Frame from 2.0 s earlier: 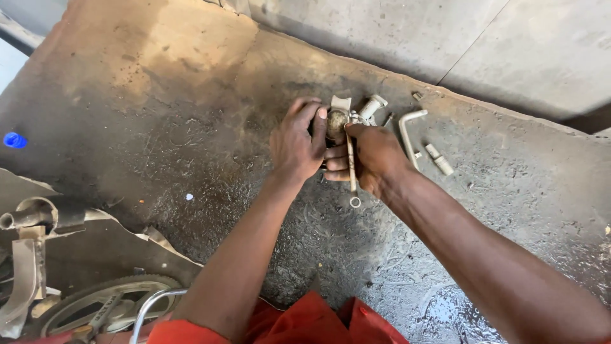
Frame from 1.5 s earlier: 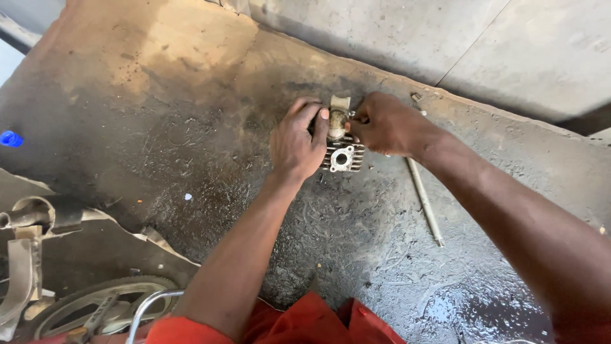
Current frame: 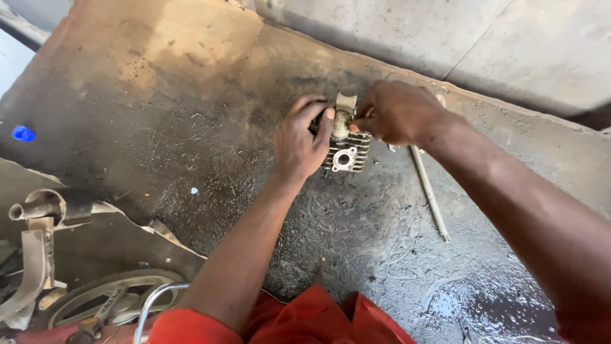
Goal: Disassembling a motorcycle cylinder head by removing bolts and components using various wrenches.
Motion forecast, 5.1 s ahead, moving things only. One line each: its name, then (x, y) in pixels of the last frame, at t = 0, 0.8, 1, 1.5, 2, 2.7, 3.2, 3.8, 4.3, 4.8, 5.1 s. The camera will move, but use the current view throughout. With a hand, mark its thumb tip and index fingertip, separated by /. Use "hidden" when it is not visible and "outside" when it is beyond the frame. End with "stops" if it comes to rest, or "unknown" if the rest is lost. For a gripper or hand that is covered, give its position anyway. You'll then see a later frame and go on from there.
metal ring wrench: hidden (368, 118) (364, 132) (353, 165) (376, 117) (363, 143) (354, 161) (350, 163) (365, 143) (381, 121) (382, 123)
finned motorcycle cylinder head: (340, 141) (338, 141) (338, 140) (338, 135) (338, 138) (340, 137) (338, 133) (341, 128) (340, 143) (345, 138) (347, 133)
left hand: (332, 111)/(333, 109) (327, 109)/(331, 110) (329, 110)/(333, 110) (330, 108)/(335, 108) (330, 106)/(333, 106) (331, 105)/(331, 108) (344, 112)/(336, 105) (356, 120)/(337, 104) (350, 130)/(331, 112) (346, 127)/(328, 106) (349, 117)/(333, 101)
right hand: (353, 127)/(352, 130) (351, 135)/(368, 137) (350, 122)/(361, 134) (352, 123)/(345, 133) (346, 124)/(354, 128) (355, 122)/(362, 128) (354, 117)/(355, 116) (360, 121)/(361, 121) (351, 150)/(359, 143) (371, 133)/(377, 131) (386, 138)/(382, 127)

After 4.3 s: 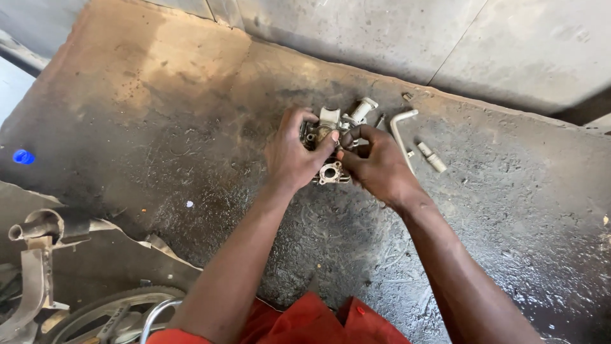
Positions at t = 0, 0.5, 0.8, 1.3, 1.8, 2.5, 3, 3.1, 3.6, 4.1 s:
metal ring wrench: (349, 148) (362, 126) (363, 128) (362, 136) (386, 135) (344, 87) (383, 141) (382, 133) (333, 83) (385, 131)
finned motorcycle cylinder head: (327, 149) (331, 144) (333, 139) (340, 138) (341, 138) (335, 147) (333, 141) stops
left hand: (336, 137)/(316, 121) (331, 134)/(314, 115) (333, 124)/(318, 110) (333, 124)/(317, 116) (342, 127)/(324, 98) (341, 131)/(332, 104) (344, 134)/(335, 99) (345, 134)/(337, 100) (341, 128)/(331, 119) (341, 132)/(332, 96)
right hand: (336, 155)/(343, 149) (354, 138)/(360, 135) (368, 141)/(363, 131) (369, 141)/(362, 133) (393, 138)/(389, 130) (336, 75)/(328, 99) (395, 139)/(375, 131) (393, 131)/(375, 126) (324, 74)/(320, 100) (397, 132)/(380, 126)

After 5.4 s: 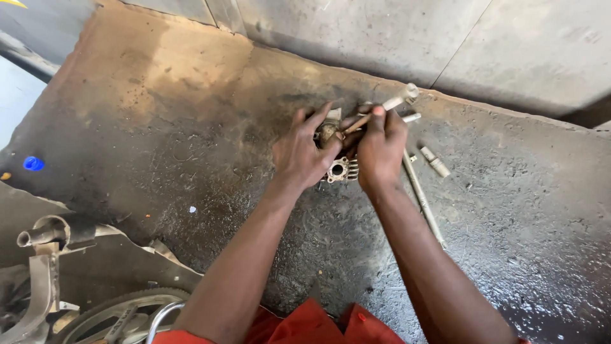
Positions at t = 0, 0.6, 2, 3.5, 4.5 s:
metal ring wrench: (380, 110) (383, 103) (384, 132) (383, 133) (363, 94)
right hand: (383, 109)/(362, 111) (388, 99)/(363, 102) (394, 128)/(380, 127) (399, 129)/(383, 124) (368, 85)/(356, 94)

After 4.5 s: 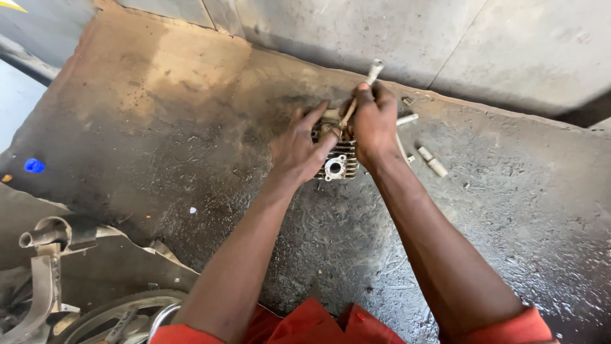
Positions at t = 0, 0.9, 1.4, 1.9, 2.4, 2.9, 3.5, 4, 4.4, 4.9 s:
metal ring wrench: (361, 94) (324, 98) (295, 120) (300, 138) (301, 148) (308, 157) (337, 168) (383, 125) (345, 88) (295, 155)
finned motorcycle cylinder head: (332, 148) (332, 152) (321, 166) (325, 134) (316, 143) (320, 141) (325, 144) (327, 147) (327, 148) (321, 141)
left hand: (339, 130)/(330, 102) (339, 146)/(330, 121) (327, 136)/(320, 140) (320, 136)/(324, 107) (322, 138)/(325, 116) (319, 133)/(317, 117) (314, 118)/(319, 108) (303, 118)/(318, 111) (312, 119)/(308, 121) (310, 128)/(308, 132)
right hand: (366, 85)/(354, 94) (310, 109)/(322, 128) (311, 128)/(317, 133) (315, 146)/(312, 139) (316, 159)/(311, 144) (316, 159)/(318, 148) (321, 168)/(328, 161) (385, 121)/(378, 123) (338, 100)/(340, 88) (305, 160)/(295, 156)

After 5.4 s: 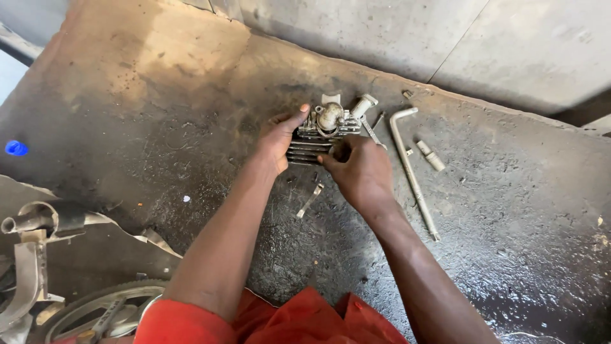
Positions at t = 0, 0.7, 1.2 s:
metal ring wrench: (309, 201) (316, 208) (355, 170)
right hand: (321, 159)/(329, 159) (343, 207)/(340, 206) (351, 144)/(350, 144)

